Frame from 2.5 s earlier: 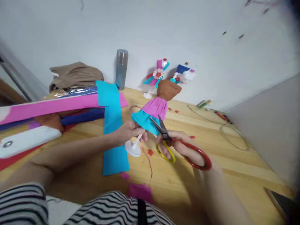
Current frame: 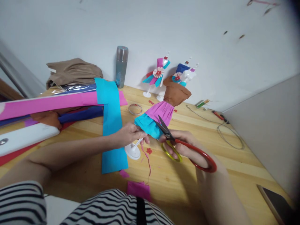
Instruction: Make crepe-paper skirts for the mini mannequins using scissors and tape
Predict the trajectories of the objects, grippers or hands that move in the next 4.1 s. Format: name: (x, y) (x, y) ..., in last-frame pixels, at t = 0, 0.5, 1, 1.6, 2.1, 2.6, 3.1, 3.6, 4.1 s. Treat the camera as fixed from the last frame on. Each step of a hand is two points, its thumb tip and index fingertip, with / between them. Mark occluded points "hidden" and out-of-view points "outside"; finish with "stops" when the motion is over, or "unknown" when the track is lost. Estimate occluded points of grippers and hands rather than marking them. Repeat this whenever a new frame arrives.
left hand: (148, 135)/(147, 142) (148, 135)/(146, 143) (147, 136)/(146, 142) (146, 134)/(145, 140) (146, 134)/(146, 139) stops
right hand: (174, 146)/(162, 143) (173, 148)/(162, 145) (172, 148)/(162, 146) (173, 152)/(165, 148) (177, 154)/(164, 147) (177, 153)/(166, 148) (184, 153)/(165, 147) (180, 153)/(165, 148) (181, 155)/(165, 148)

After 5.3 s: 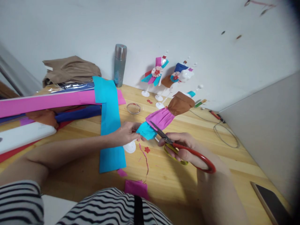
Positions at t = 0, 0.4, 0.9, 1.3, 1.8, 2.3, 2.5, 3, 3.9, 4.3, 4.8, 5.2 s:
mini mannequin in brown, pink and turquoise paper dress: (162, 117) (162, 117) (160, 115) (159, 114) (159, 113) stops
left hand: (141, 136)/(143, 138) (141, 136)/(144, 138) (141, 134)/(144, 134) (144, 134)/(145, 133) (145, 132)/(144, 134) (145, 131)/(143, 134) (146, 132)/(143, 135) (144, 131)/(141, 131) (143, 131)/(138, 132) stops
right hand: (178, 152)/(160, 149) (182, 155)/(163, 151) (182, 155)/(165, 150) (183, 156)/(161, 146) (185, 154)/(161, 148) (184, 154)/(162, 149) (183, 155)/(163, 150) (189, 159)/(166, 150) (182, 150)/(162, 147) (184, 151)/(165, 148) (188, 155)/(165, 147) (187, 151)/(166, 148)

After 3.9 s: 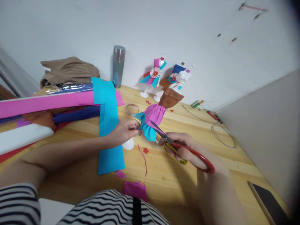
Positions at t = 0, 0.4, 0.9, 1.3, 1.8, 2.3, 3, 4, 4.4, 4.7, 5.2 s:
right hand: (180, 151)/(160, 148) (181, 152)/(163, 149) (185, 156)/(163, 147) (184, 151)/(164, 148) (173, 151)/(162, 148) (179, 150)/(164, 149) (188, 154)/(163, 148) (180, 148)/(161, 147) (182, 150)/(163, 148) (185, 152)/(161, 146) (180, 151)/(161, 146)

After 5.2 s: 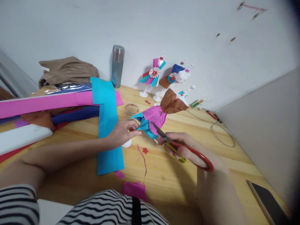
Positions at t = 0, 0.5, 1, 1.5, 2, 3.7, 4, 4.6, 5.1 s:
scissors with red and yellow handles: (173, 142) (172, 141) (171, 149) (174, 143) (173, 141) (173, 143) stops
left hand: (141, 132)/(136, 132) (141, 131)/(136, 132) (142, 131)/(136, 131) (142, 133)/(136, 132) (142, 135)/(137, 134) stops
right hand: (179, 150)/(160, 146) (176, 147)/(161, 146) (169, 164)/(161, 154) (181, 151)/(161, 148) (184, 145)/(161, 145) (174, 151)/(159, 147) (181, 150)/(159, 146) (182, 149)/(159, 147) (184, 151)/(159, 147)

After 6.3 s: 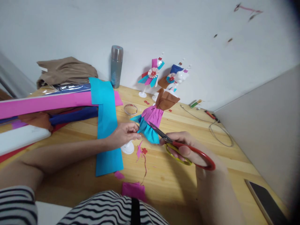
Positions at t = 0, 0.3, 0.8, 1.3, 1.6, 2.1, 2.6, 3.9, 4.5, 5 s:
scissors with red and yellow handles: (173, 143) (174, 143) (174, 145) (174, 145) (174, 144) (174, 144) (173, 151) (172, 143) (175, 145) (176, 146)
right hand: (182, 150)/(160, 148) (185, 151)/(160, 148) (174, 155)/(162, 149) (172, 151)/(159, 148) (183, 152)/(160, 149) (180, 154)/(159, 149) (174, 165)/(160, 156) (179, 151)/(158, 147) (181, 153)/(161, 150) (181, 156)/(161, 150)

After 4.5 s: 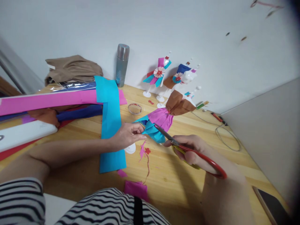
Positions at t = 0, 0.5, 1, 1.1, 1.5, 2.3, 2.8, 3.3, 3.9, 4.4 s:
right hand: (188, 155)/(166, 151) (188, 158)/(165, 150) (192, 158)/(168, 153) (190, 160)/(168, 153) (187, 159)/(172, 156) (198, 162)/(171, 152) (185, 155)/(170, 151) (199, 151)/(169, 149) (208, 151)/(167, 148) (203, 151)/(167, 150)

